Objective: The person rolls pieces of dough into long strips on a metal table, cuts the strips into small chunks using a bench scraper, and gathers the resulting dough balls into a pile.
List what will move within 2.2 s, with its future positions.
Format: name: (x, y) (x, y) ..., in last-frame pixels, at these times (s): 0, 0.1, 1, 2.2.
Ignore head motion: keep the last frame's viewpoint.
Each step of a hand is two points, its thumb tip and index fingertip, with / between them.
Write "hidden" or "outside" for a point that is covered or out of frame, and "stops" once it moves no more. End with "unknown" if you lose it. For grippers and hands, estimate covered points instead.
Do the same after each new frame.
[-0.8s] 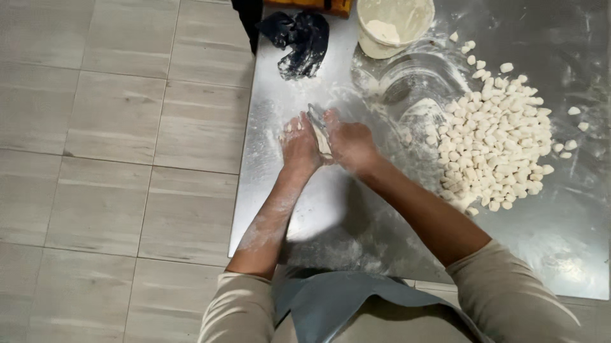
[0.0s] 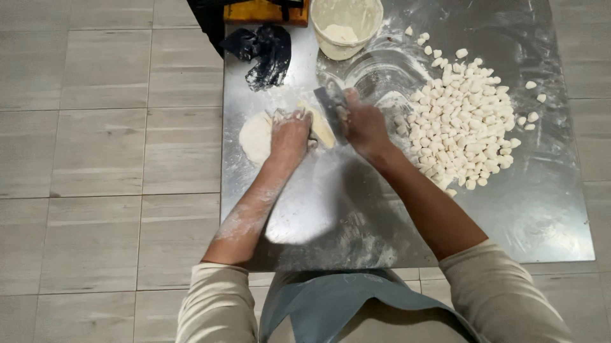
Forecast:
gray bench scraper: (331, 108) (322, 111) (450, 127) (569, 221)
dough strip: (320, 127) (319, 128) (336, 84) (382, 172)
left hand: (312, 143)/(314, 115) (315, 131)/(317, 120) (337, 115)/(320, 85) (331, 182)/(383, 179)
right hand: (340, 99)/(343, 110) (324, 119)/(336, 103) (464, 130)/(469, 126) (364, 174)/(368, 168)

